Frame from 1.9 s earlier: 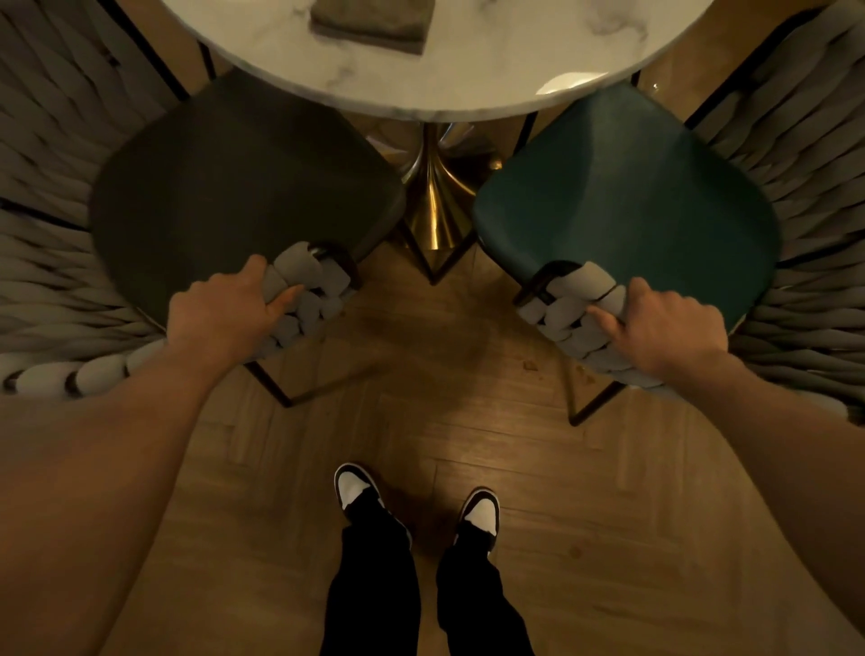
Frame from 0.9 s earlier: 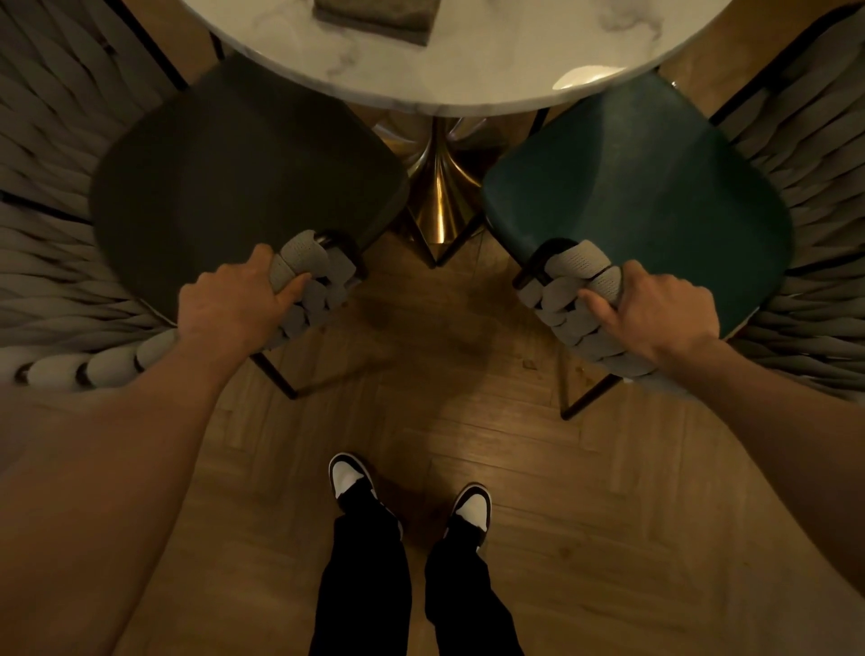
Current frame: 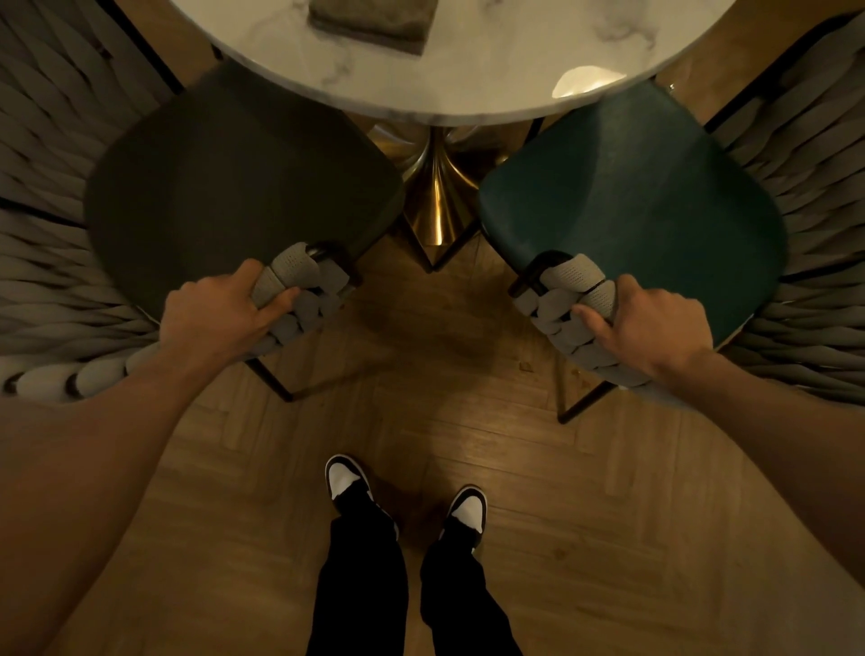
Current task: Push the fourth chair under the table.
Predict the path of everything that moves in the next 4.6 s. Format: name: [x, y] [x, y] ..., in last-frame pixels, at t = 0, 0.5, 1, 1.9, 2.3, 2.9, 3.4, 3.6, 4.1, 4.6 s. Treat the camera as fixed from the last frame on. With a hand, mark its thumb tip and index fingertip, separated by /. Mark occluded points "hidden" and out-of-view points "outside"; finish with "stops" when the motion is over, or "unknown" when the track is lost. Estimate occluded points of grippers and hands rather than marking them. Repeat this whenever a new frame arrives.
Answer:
woven chair with dark olive seat: [200, 189] [199, 187] [194, 195] [175, 183] stops
woven chair with teal seat: [669, 210] [666, 208] [705, 222] [645, 201] [645, 201] [645, 201] hidden hidden hidden hidden
left hand: [293, 292]/[253, 284] [293, 292]/[255, 279] [284, 306]/[263, 286] [166, 607]/[180, 605] outside outside outside outside outside outside
right hand: [579, 302]/[623, 303] [577, 300]/[624, 305] [601, 322]/[634, 308] [419, 548]/[443, 539] [104, 610]/[146, 600] outside outside outside outside outside

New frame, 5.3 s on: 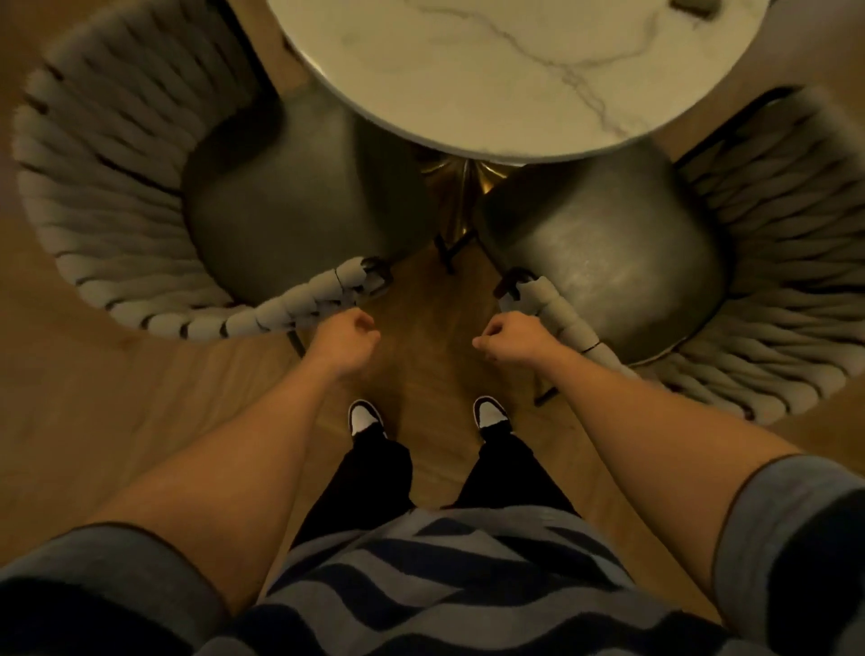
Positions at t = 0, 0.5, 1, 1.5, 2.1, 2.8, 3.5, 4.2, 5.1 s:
woven chair with dark olive seat: [642, 264] [638, 256] [639, 249] [642, 249] [646, 250] [646, 248] [649, 224] stops
woven chair with dark gray seat: [270, 196] [271, 195] [273, 195] [255, 180] [259, 184] [259, 186] [260, 173] stops
left hand: [375, 331]/[372, 324] [365, 275]/[361, 253] [368, 274]/[348, 263] [341, 259]/[317, 251] [348, 261]/[325, 255] [352, 259]/[327, 249] [345, 321]/[339, 325] [293, 475]/[289, 480] outside
right hand: [472, 338]/[481, 345] [511, 280]/[536, 271] [522, 288]/[554, 294] [530, 289]/[560, 293] [536, 292]/[568, 295] [532, 290]/[567, 292] [563, 357]/[577, 366] [463, 471]/[477, 471] [60, 416]/[83, 413]

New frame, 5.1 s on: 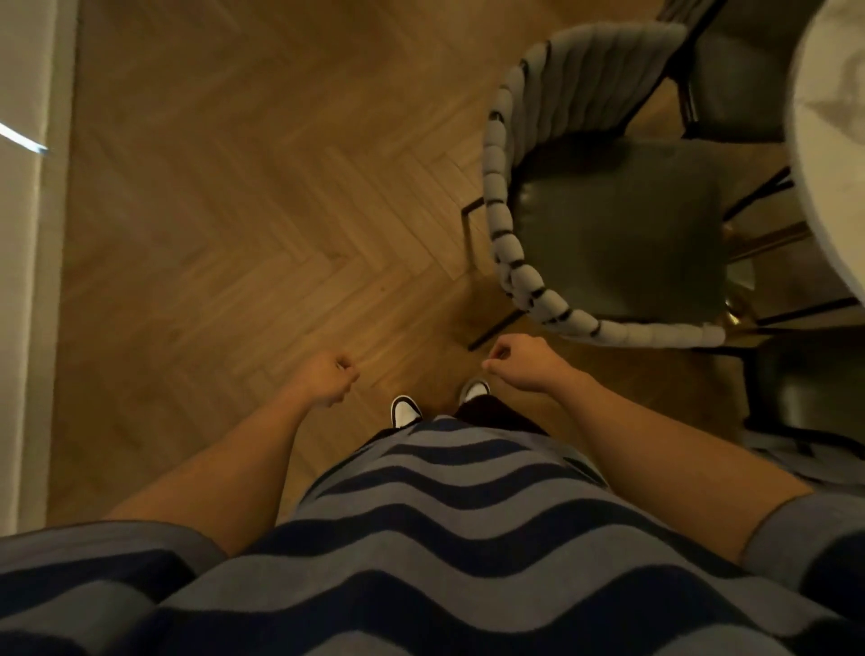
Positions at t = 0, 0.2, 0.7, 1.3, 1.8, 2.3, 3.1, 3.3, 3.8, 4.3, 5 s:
woven chair with dark gray seat: [601, 223] [601, 223] [601, 223] [601, 223] [601, 223] [601, 223] [615, 230] [615, 230] [621, 229] stops
woven chair with dark gray seat: [743, 74] [743, 74] [743, 74] [743, 74] [743, 74] [743, 74] [783, 46] [787, 45] [805, 27] stops
left hand: [356, 368]/[354, 377] [340, 312]/[337, 323] [337, 115]/[334, 127] outside outside outside outside outside outside outside outside
right hand: [483, 361]/[492, 366] [461, 298]/[472, 302] [452, 134]/[460, 144] [487, 10]/[489, 20] outside/[578, 1] outside [679, 29]/[661, 67] [677, 32]/[662, 68] [680, 29]/[666, 65] stops

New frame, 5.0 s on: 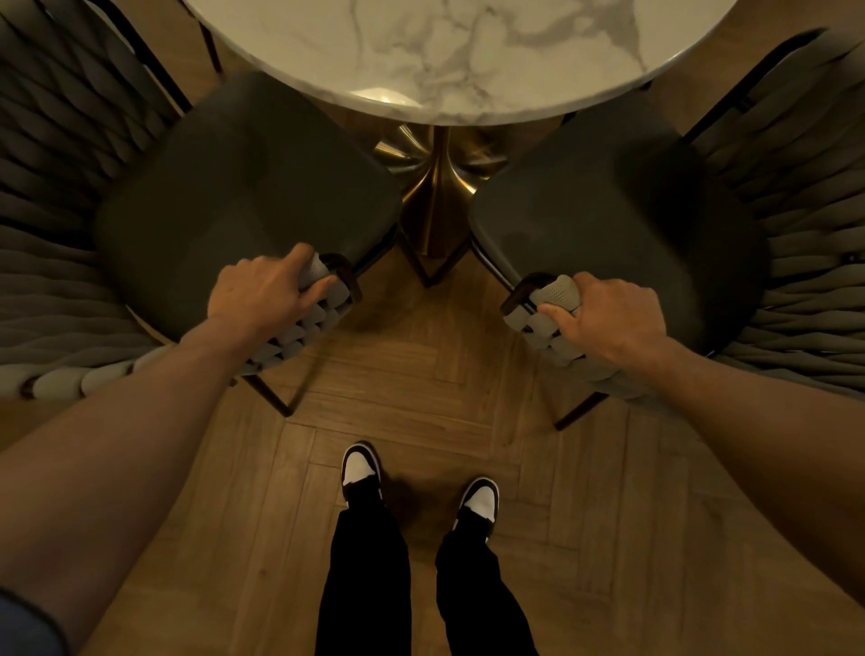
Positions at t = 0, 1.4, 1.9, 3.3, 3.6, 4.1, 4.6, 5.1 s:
woven chair with dark gray seat: [662, 223] [680, 237] [622, 205] [622, 205] hidden hidden hidden hidden
left hand: [331, 274]/[306, 257] [314, 306]/[308, 286] [318, 488]/[311, 485] outside outside outside outside outside
right hand: [539, 301]/[573, 285] [582, 334]/[597, 310] [539, 526]/[542, 512] outside outside outside outside outside

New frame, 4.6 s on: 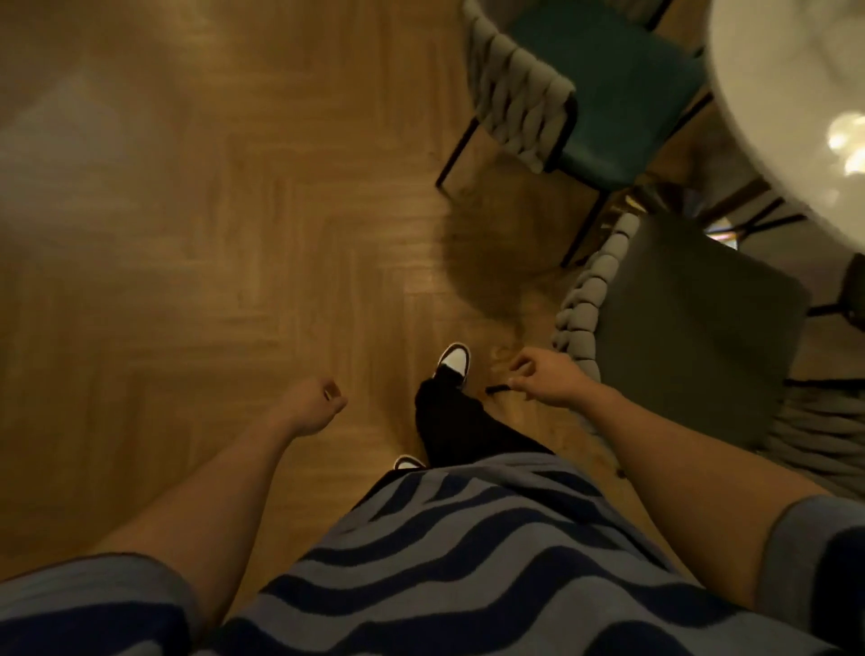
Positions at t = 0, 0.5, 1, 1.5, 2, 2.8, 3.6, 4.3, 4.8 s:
woven chair with teal seat: [595, 88] [595, 88] [595, 88] [571, 65] [573, 61] [586, 52] [587, 49] [594, 35] [594, 35]
woven chair with dark gray seat: [703, 345] [703, 345] [703, 345] [690, 351] [698, 358] [696, 356] [695, 353] [716, 446] [716, 446]
left hand: [344, 396]/[336, 399] [411, 198]/[403, 204] [492, 79]/[489, 83] [556, 102]/[572, 85] [576, 96]/[568, 82] [585, 90]/[580, 74] [587, 90]/[581, 75] [520, 85]/[510, 86] [448, 71]/[444, 77]
right hand: [509, 382]/[512, 375] [527, 239]/[531, 243] [551, 153]/[554, 159] [609, 205]/[628, 227] [618, 224]/[624, 252] [616, 221]/[623, 248] [601, 218]/[620, 247] [564, 203]/[574, 214] [481, 181]/[487, 197]

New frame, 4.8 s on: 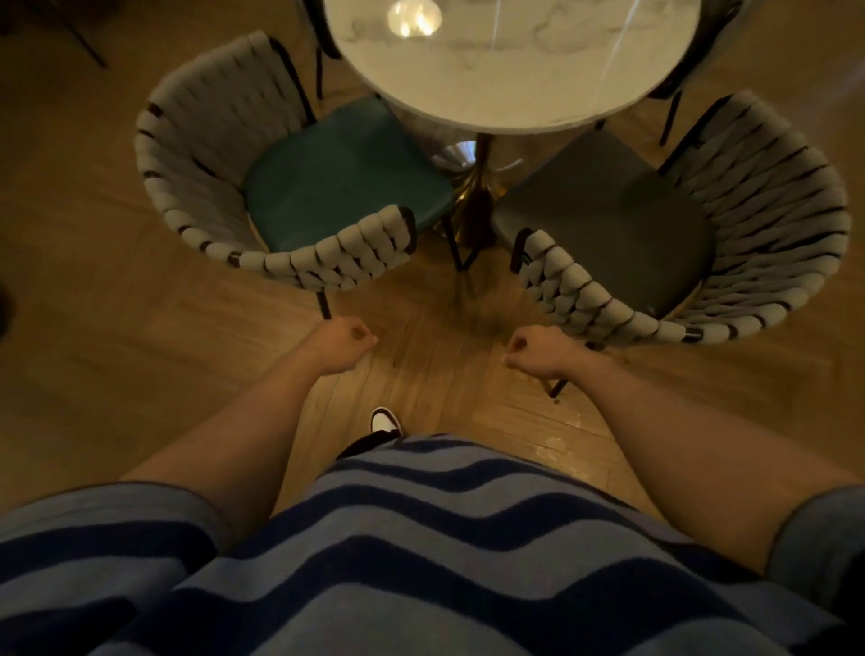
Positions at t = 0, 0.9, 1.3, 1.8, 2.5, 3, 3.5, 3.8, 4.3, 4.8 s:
woven chair with dark olive seat: hidden [404, 15] [404, 15] [404, 15] [404, 15] [404, 15] [404, 15] [408, 6] [412, 9] [423, 3]
woven chair with teal seat: [318, 183] [318, 183] [318, 183] [318, 183] [318, 183] [318, 183] [318, 183] [321, 181] [340, 212] [339, 209]
left hand: [376, 339]/[370, 343] [57, 416]/[64, 423] outside outside outside outside outside outside outside outside
right hand: [501, 358]/[509, 356] [151, 342]/[169, 340] [100, 257]/[107, 255] [71, 133]/[88, 141] [90, 39]/[102, 54] [170, 9]/[175, 22] outside outside/[268, 11] [275, 39]/[268, 56] [273, 33]/[266, 53]

